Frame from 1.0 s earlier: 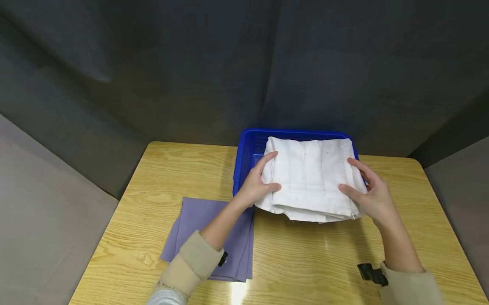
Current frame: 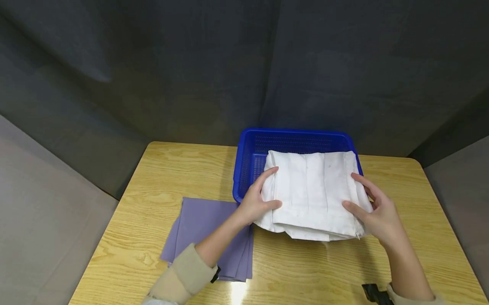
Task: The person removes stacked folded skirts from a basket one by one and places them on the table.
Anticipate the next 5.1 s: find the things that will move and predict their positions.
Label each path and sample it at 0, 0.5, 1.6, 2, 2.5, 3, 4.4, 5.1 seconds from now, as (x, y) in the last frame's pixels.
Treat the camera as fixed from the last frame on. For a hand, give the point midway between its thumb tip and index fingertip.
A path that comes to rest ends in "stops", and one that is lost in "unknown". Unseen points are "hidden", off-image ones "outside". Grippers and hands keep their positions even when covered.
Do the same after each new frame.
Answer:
folded white skirt: (314, 195) (313, 204) (315, 219) (315, 226) (314, 234) (314, 241) (310, 254) (309, 256)
left hand: (284, 184) (285, 192) (285, 208) (286, 213) (286, 222) (286, 230) (283, 247) (283, 247)
right hand: (350, 186) (351, 196) (352, 211) (353, 218) (354, 228) (354, 237) (348, 257) (346, 256)

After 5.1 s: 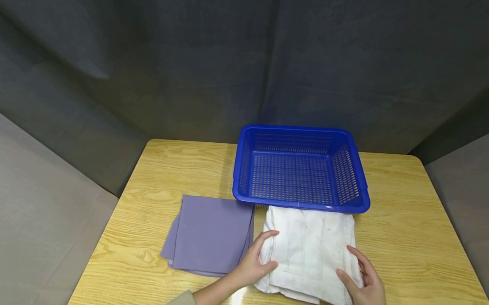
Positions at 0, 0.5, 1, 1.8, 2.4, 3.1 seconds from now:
right hand: (346, 254) (343, 251) (342, 248) (342, 246) (341, 243) (341, 242)

